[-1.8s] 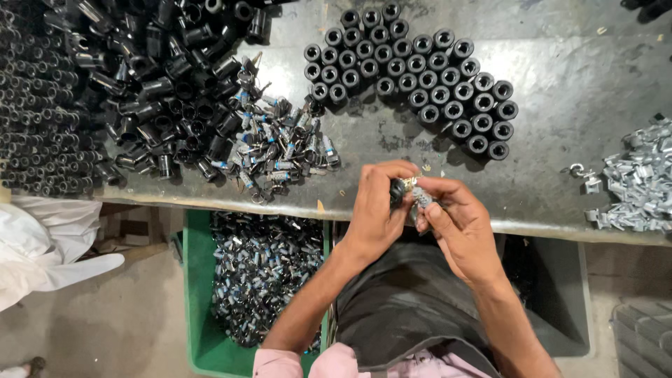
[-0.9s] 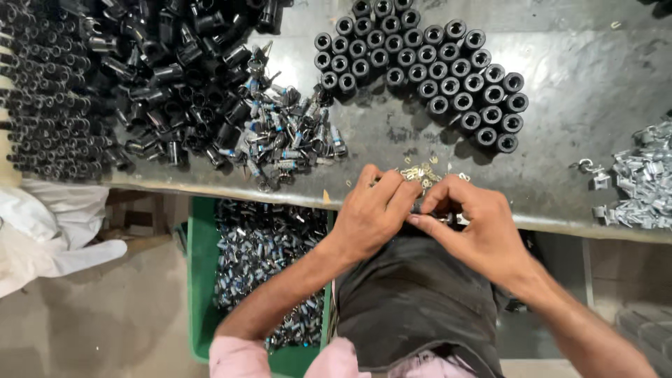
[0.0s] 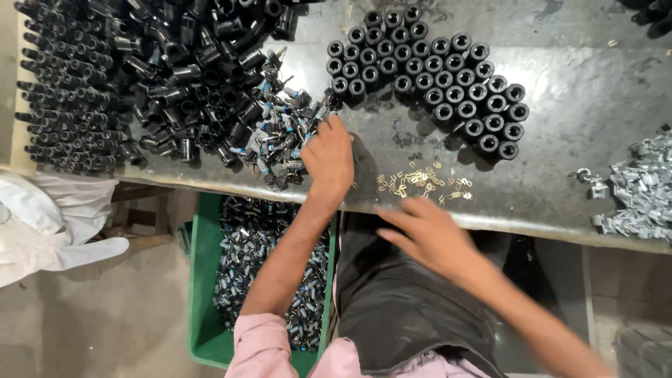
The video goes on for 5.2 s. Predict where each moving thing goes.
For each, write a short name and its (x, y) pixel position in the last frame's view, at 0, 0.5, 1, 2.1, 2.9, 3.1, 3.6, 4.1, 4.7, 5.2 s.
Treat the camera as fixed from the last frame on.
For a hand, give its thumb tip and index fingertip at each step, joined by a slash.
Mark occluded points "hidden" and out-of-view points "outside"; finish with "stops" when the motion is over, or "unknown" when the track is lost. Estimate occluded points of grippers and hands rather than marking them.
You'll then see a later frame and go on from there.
black cylindrical lock housing: (356, 88) (356, 88) (356, 88) (356, 79) (407, 196) (401, 205) (411, 208) hidden hidden hidden
grey lock cylinder with key: (345, 195) (344, 225) (405, 196) (465, 183) (425, 201) (416, 206) hidden hidden hidden hidden
grey lock cylinder with key: hidden hidden hidden hidden hidden hidden hidden hidden (359, 193) (404, 198)
left hand: (350, 134)/(334, 127) (339, 174)/(349, 194) (397, 199)/(404, 189) (373, 103)/(356, 95) (416, 208)/(422, 167) (406, 216)/(422, 191) (400, 218)/(416, 198) (345, 143)/(334, 145) (359, 186)/(368, 177) (393, 203)/(400, 195)
right hand: (386, 238)/(381, 209) (367, 215)/(370, 208) (420, 197)/(424, 189) (467, 186)/(452, 180) (435, 209)/(432, 198) (423, 214)/(421, 203) (419, 225)/(415, 217) (443, 265)/(434, 235) (397, 211)/(398, 204) (416, 203)/(422, 197)

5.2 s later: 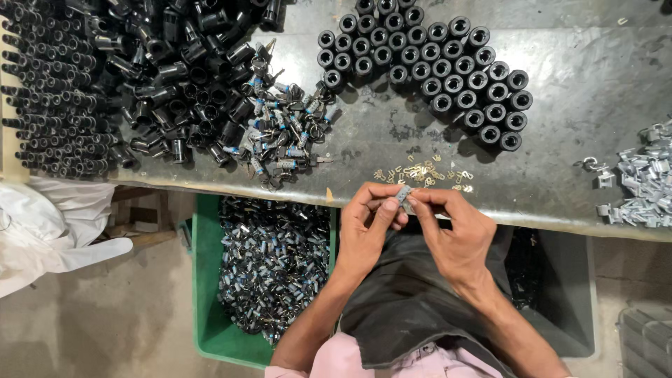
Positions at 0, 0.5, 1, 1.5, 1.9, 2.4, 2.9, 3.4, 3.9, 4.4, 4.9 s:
black cylindrical lock housing: (430, 87) (397, 123) (421, 171) (470, 230) (508, 276) hidden hidden hidden hidden hidden hidden
black cylindrical lock housing: (333, 79) (333, 79) (333, 79) (333, 79) (333, 79) (333, 79) (333, 79) (333, 79) (332, 79) (388, 176) hidden
grey lock cylinder with key: (403, 196) (472, 190) (441, 182) (447, 211) (521, 256) hidden hidden hidden hidden hidden hidden
grey lock cylinder with key: hidden hidden hidden hidden hidden (323, 134) (360, 188) (394, 193) (445, 182) (405, 180) (429, 200)
left hand: (392, 202)/(399, 193) (411, 128)/(402, 117) (416, 185)/(424, 155) (425, 198)/(436, 181) (473, 274)/(469, 243) (324, 137)/(323, 129) (348, 191)/(357, 184) (386, 198)/(388, 186) (349, 98)/(331, 91) (389, 189)/(400, 165) (403, 197)/(414, 179)
right hand: (416, 201)/(422, 195) (473, 190)/(456, 184) (444, 189)/(439, 165) (436, 216)/(441, 205) (529, 264)/(527, 229) (381, 177)/(394, 156) (385, 195)/(382, 191) (409, 196)/(413, 187) (445, 185)/(429, 178) (409, 189)/(409, 170) (419, 208)/(420, 202)

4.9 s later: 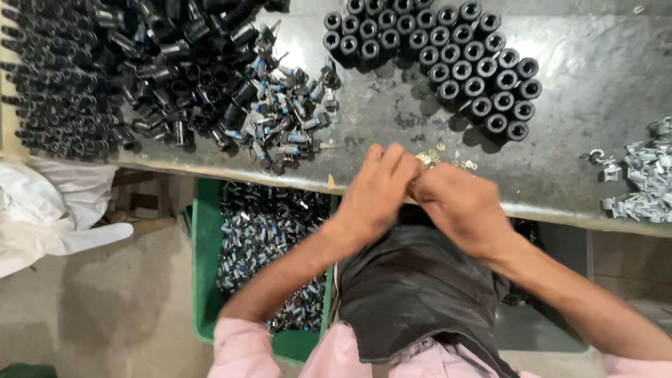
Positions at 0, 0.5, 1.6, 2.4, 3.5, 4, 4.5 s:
black cylindrical lock housing: (428, 56) (428, 56) (428, 56) (428, 56) (420, 175) (433, 191) hidden
grey lock cylinder with key: (431, 188) (453, 207) hidden hidden hidden hidden hidden
grey lock cylinder with key: hidden hidden (335, 146) (430, 184) (443, 177) (454, 195) hidden
left hand: (405, 185)/(417, 166) (430, 206)/(442, 178) (338, 155)/(336, 144) (419, 189)/(421, 184) (424, 187)/(434, 161) (414, 189)/(430, 168) (353, 146)/(355, 140)
right hand: (421, 196)/(422, 190) (437, 211)/(446, 200) (381, 203)/(381, 187) (434, 186)/(430, 177) (446, 184)/(448, 172) (429, 194)/(438, 186) (532, 255)/(526, 221)

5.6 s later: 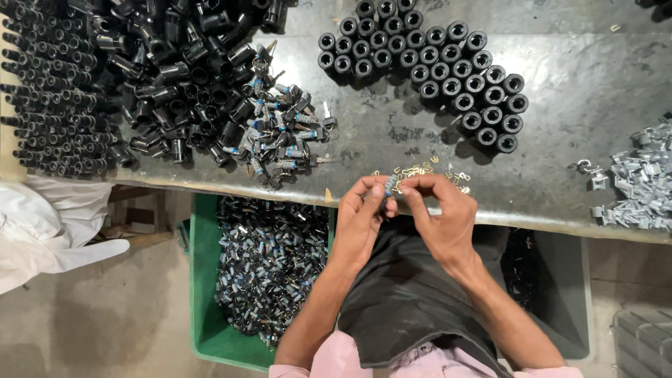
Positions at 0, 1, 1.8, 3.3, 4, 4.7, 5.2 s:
black cylindrical lock housing: (428, 90) (428, 90) (427, 184) hidden hidden hidden hidden
black cylindrical lock housing: (363, 68) (363, 68) (363, 68) (363, 68) (363, 68) (363, 68) (379, 96)
grey lock cylinder with key: (390, 187) (461, 197) (442, 186) hidden hidden hidden hidden
grey lock cylinder with key: hidden hidden hidden (329, 170) (397, 192) (434, 187) (462, 188)
left hand: (379, 187)/(390, 182) (446, 180)/(439, 183) (422, 198)/(438, 178) (319, 149)/(333, 152) (387, 196)/(394, 185) (420, 191)/(421, 188) (390, 106)/(382, 95)
right hand: (408, 189)/(410, 182) (471, 189)/(456, 182) (441, 197)/(441, 181) (386, 219)/(379, 189) (406, 196)/(415, 188) (435, 188)/(427, 182) (445, 184)/(443, 175)

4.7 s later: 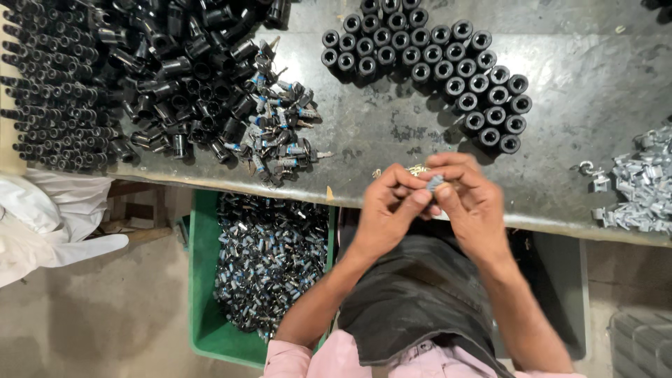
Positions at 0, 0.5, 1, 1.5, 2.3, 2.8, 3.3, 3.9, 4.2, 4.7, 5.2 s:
black cylindrical lock housing: (366, 66) (381, 93) hidden hidden hidden hidden hidden hidden hidden hidden hidden
black cylindrical lock housing: (421, 72) (421, 72) (421, 72) (421, 72) (421, 72) (421, 72) (423, 75) (425, 186) hidden hidden hidden
grey lock cylinder with key: (435, 185) (463, 186) (444, 192) hidden hidden hidden hidden hidden hidden hidden hidden
grey lock cylinder with key: hidden hidden hidden hidden (377, 181) (418, 190) (475, 181) (445, 192) hidden hidden hidden
left hand: (421, 189)/(422, 186) (392, 103)/(384, 91) (416, 182)/(425, 168) (456, 245)/(472, 205) (366, 172)/(380, 169) (410, 194)/(415, 188) (429, 87)/(425, 71) (422, 188)/(431, 173) (406, 198)/(416, 183) (280, 106)/(279, 81) (283, 95)/(281, 85)
right hand: (437, 186)/(428, 180) (446, 183)/(444, 174) (430, 199)/(431, 185) (480, 239)/(483, 215) (419, 199)/(417, 190) (429, 191)/(440, 183) (481, 177)/(465, 174) (435, 200)/(442, 187) (428, 212)/(418, 204) (462, 266)/(454, 239) (391, 216)/(388, 194)

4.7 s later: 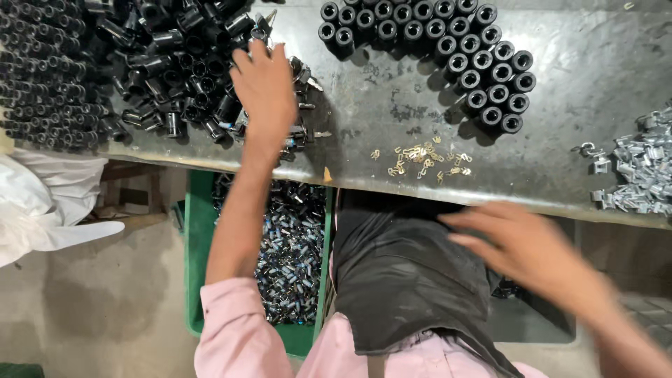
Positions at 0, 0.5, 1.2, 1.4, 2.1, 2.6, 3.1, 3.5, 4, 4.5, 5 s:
black cylindrical lock housing: (343, 37) (343, 37) (343, 37) (343, 37) (343, 37) (343, 37) (343, 37) (343, 37) (349, 38) (386, 163) (410, 191)
grey lock cylinder with key: hidden hidden hidden hidden hidden (367, 144) (394, 157) (415, 166) (453, 157) (397, 167) hidden
left hand: (277, 86)/(277, 59) (280, 74)/(278, 63) (285, 73)/(282, 58) (281, 76)/(280, 57) (284, 88)/(283, 73) (362, 146)/(373, 137) (383, 158)/(391, 161) (403, 155)/(391, 170) (374, 66)/(363, 59) (387, 176)/(399, 154) (397, 192)/(401, 174)
right hand: (461, 248)/(453, 222) (390, 199)/(387, 176) (421, 183)/(422, 175) (427, 190)/(429, 185) (411, 203)/(412, 197) (395, 167)/(401, 162) (404, 163)/(414, 157) (415, 167)/(404, 161) (443, 156)/(433, 149) (409, 177)/(404, 161) (408, 200)/(411, 188)

